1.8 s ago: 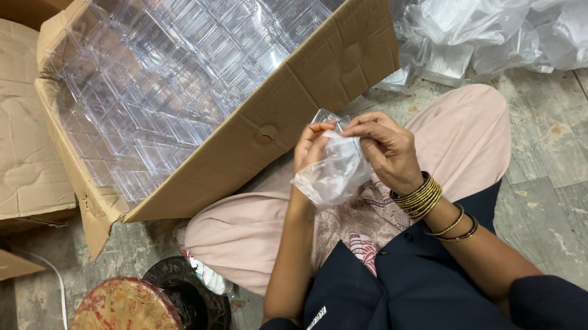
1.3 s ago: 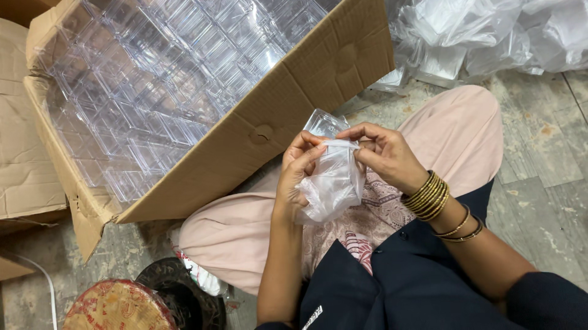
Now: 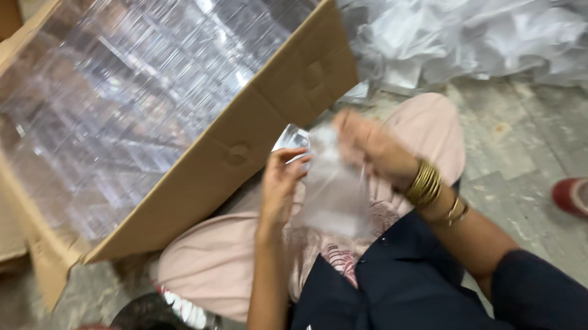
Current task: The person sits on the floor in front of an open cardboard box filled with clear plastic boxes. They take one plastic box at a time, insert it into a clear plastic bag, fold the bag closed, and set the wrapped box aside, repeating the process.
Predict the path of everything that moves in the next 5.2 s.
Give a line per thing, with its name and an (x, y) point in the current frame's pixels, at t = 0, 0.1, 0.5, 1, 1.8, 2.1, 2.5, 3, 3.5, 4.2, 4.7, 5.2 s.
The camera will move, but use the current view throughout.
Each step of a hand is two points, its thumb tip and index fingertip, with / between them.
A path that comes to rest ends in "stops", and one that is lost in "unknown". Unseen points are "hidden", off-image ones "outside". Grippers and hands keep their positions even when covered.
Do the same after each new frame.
printed milk bags packet: (187, 310) (187, 310) (171, 295) (177, 280) (241, 251) (221, 270) (214, 277) (220, 274) (220, 271) (208, 267) stops
bunch of thin plastic bags: hidden hidden hidden hidden hidden hidden hidden hidden (248, 217) (238, 211) (239, 265) (257, 262)
clear plastic bag: (333, 188) (363, 114) hidden hidden hidden hidden hidden hidden hidden hidden hidden hidden
clear plastic box: (333, 206) (361, 138) hidden hidden hidden hidden hidden hidden hidden hidden hidden hidden
left hand: (294, 166)/(293, 160) (264, 180)/(263, 173) (182, 294)/(161, 298) (203, 281)/(182, 288) (215, 269)/(191, 275) (194, 291)/(175, 301) (237, 242)/(207, 238) (227, 245)/(207, 238) (221, 247)/(204, 240) (218, 266)/(235, 224) (204, 288)/(202, 277) (234, 296)/(227, 284)
right hand: (356, 133)/(350, 129) (400, 57)/(394, 48) unknown

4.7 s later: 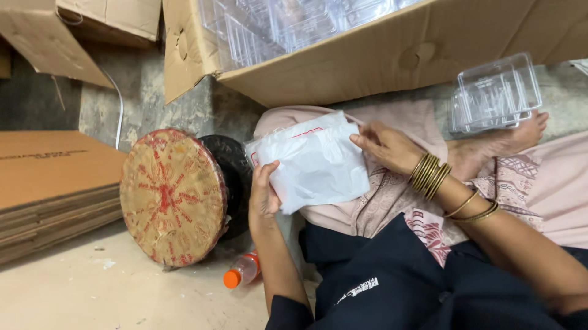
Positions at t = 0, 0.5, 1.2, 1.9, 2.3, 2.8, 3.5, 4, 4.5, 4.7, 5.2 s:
bunch of thin plastic bags: (314, 165) (329, 173) (321, 172) (318, 204) (302, 210) (309, 185) (311, 200) (325, 202) (326, 186) (338, 165) (367, 147)
left hand: (276, 164)/(276, 154) (294, 186)/(292, 172) (285, 159)/(283, 168) (294, 196)/(273, 177) (250, 195)/(249, 177) (271, 174)/(261, 163) (279, 183)/(262, 174) (320, 193)/(283, 174) (294, 153)/(288, 161) (288, 129)/(292, 136) (344, 127)/(336, 111)
right hand: (352, 142)/(354, 141) (366, 153)/(363, 145) (387, 165)/(373, 153) (372, 212)/(379, 198) (365, 230)/(380, 219) (364, 207)/(382, 201) (376, 214)/(393, 210) (373, 211)/(385, 204) (370, 194)/(380, 191) (391, 167)/(386, 165) (380, 141)/(378, 137)

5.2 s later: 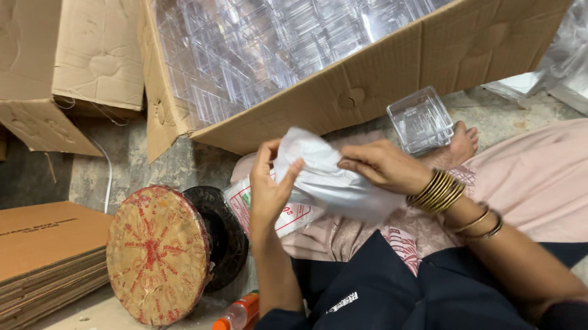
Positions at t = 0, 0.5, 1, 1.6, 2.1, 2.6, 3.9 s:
bunch of thin plastic bags: (331, 178) (318, 150) (343, 160) (364, 158) (383, 162) (385, 168) (400, 175)
left hand: (305, 163)/(297, 150) (316, 158)/(317, 154) (337, 151)/(343, 144) (350, 135)/(366, 160) (373, 139)/(373, 129) (367, 133)/(374, 131) (386, 144)/(386, 138)
right hand: (341, 171)/(341, 168) (358, 149)/(373, 93) (345, 145)/(346, 143) (365, 155)/(368, 163) (392, 143)/(395, 136) (396, 146)/(405, 151) (415, 123)/(413, 131)

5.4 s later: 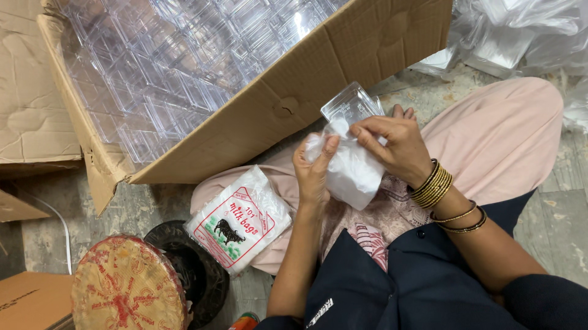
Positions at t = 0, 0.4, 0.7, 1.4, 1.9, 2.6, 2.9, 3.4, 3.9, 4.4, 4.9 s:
bunch of thin plastic bags: (349, 169) (351, 173) (350, 200) (349, 158) (346, 158) (345, 157) (353, 181) (333, 160) (346, 161) (348, 166) (358, 164)
clear plastic box: (351, 107) (351, 107) (351, 107) (356, 108) (357, 110) (341, 128) (324, 148) hidden hidden hidden hidden
clear plastic bag: hidden hidden (392, 147) (348, 124) (349, 124) (339, 131) (326, 149) hidden hidden hidden hidden
left hand: (334, 141)/(331, 140) (335, 144)/(335, 136) (342, 157)/(354, 154) (350, 107)/(338, 87) (344, 110)/(334, 94) (338, 115)/(342, 110) (338, 134)/(353, 127) (316, 137)/(324, 126) (338, 131)/(334, 129) (341, 130)/(336, 134) (344, 135)/(348, 138)
right hand: (357, 131)/(356, 130) (355, 136)/(355, 132) (406, 115)/(400, 108) (383, 120)/(380, 111) (383, 124)/(378, 103) (374, 124)/(368, 108) (377, 140)/(372, 141) unknown

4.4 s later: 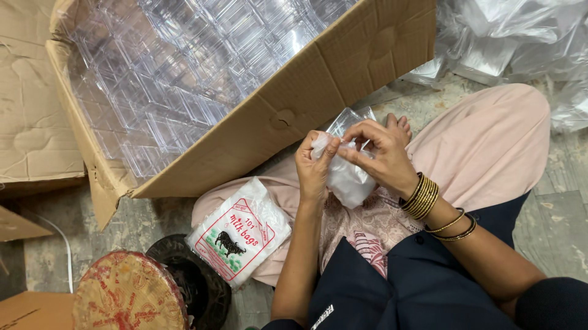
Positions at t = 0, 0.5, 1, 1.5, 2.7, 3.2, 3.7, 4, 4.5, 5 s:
bunch of thin plastic bags: (345, 174) (355, 172) (340, 212) (336, 198) (339, 189) (340, 180) (347, 164) (349, 164) (345, 166) (349, 169)
clear plastic box: (349, 125) (349, 125) (349, 125) (355, 133) (344, 146) (416, 67) (423, 80) (427, 88) (435, 103) (435, 103)
clear plastic bag: hidden hidden (381, 153) (354, 136) (344, 146) (420, 66) (427, 77) (432, 85) (442, 100) (442, 100)
left hand: (337, 140)/(332, 144) (341, 145)/(345, 147) (341, 168)/(348, 170) (337, 136)/(332, 114) (333, 130)/(337, 131) (335, 148)/(339, 120) (333, 141)/(338, 125) (333, 142)/(337, 130) (336, 138)/(333, 131) (340, 140)/(338, 135)
right hand: (344, 150)/(350, 144) (364, 133)/(361, 139) (400, 125)/(391, 130) (380, 140)/(379, 127) (368, 137)/(362, 125) (482, 40)/(476, 49) unknown

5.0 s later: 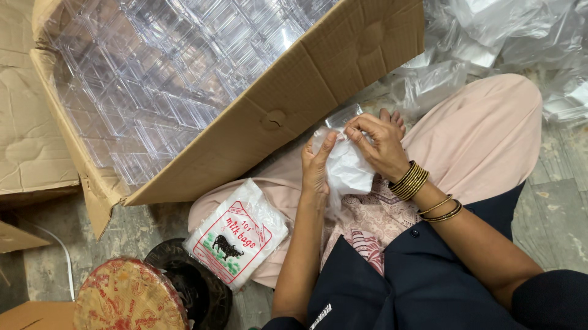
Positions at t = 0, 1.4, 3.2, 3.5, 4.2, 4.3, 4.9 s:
bunch of thin plastic bags: (344, 167) (330, 154) (312, 163) (317, 161) (331, 162) (334, 162) (343, 168)
clear plastic box: (423, 92) (423, 92) (423, 92) (423, 92) (439, 40) (443, 50) (443, 50)
clear plastic bag: (429, 88) (429, 88) (429, 88) (429, 88) (441, 38) (445, 48) (445, 48)
left hand: (334, 137)/(332, 132) (341, 132)/(331, 108) (287, 132)/(303, 139) (302, 144)/(309, 137) (321, 140)/(317, 137) (325, 139)/(320, 137) (328, 147)/(330, 140)
right hand: (349, 131)/(350, 131) (372, 136)/(368, 126) unknown

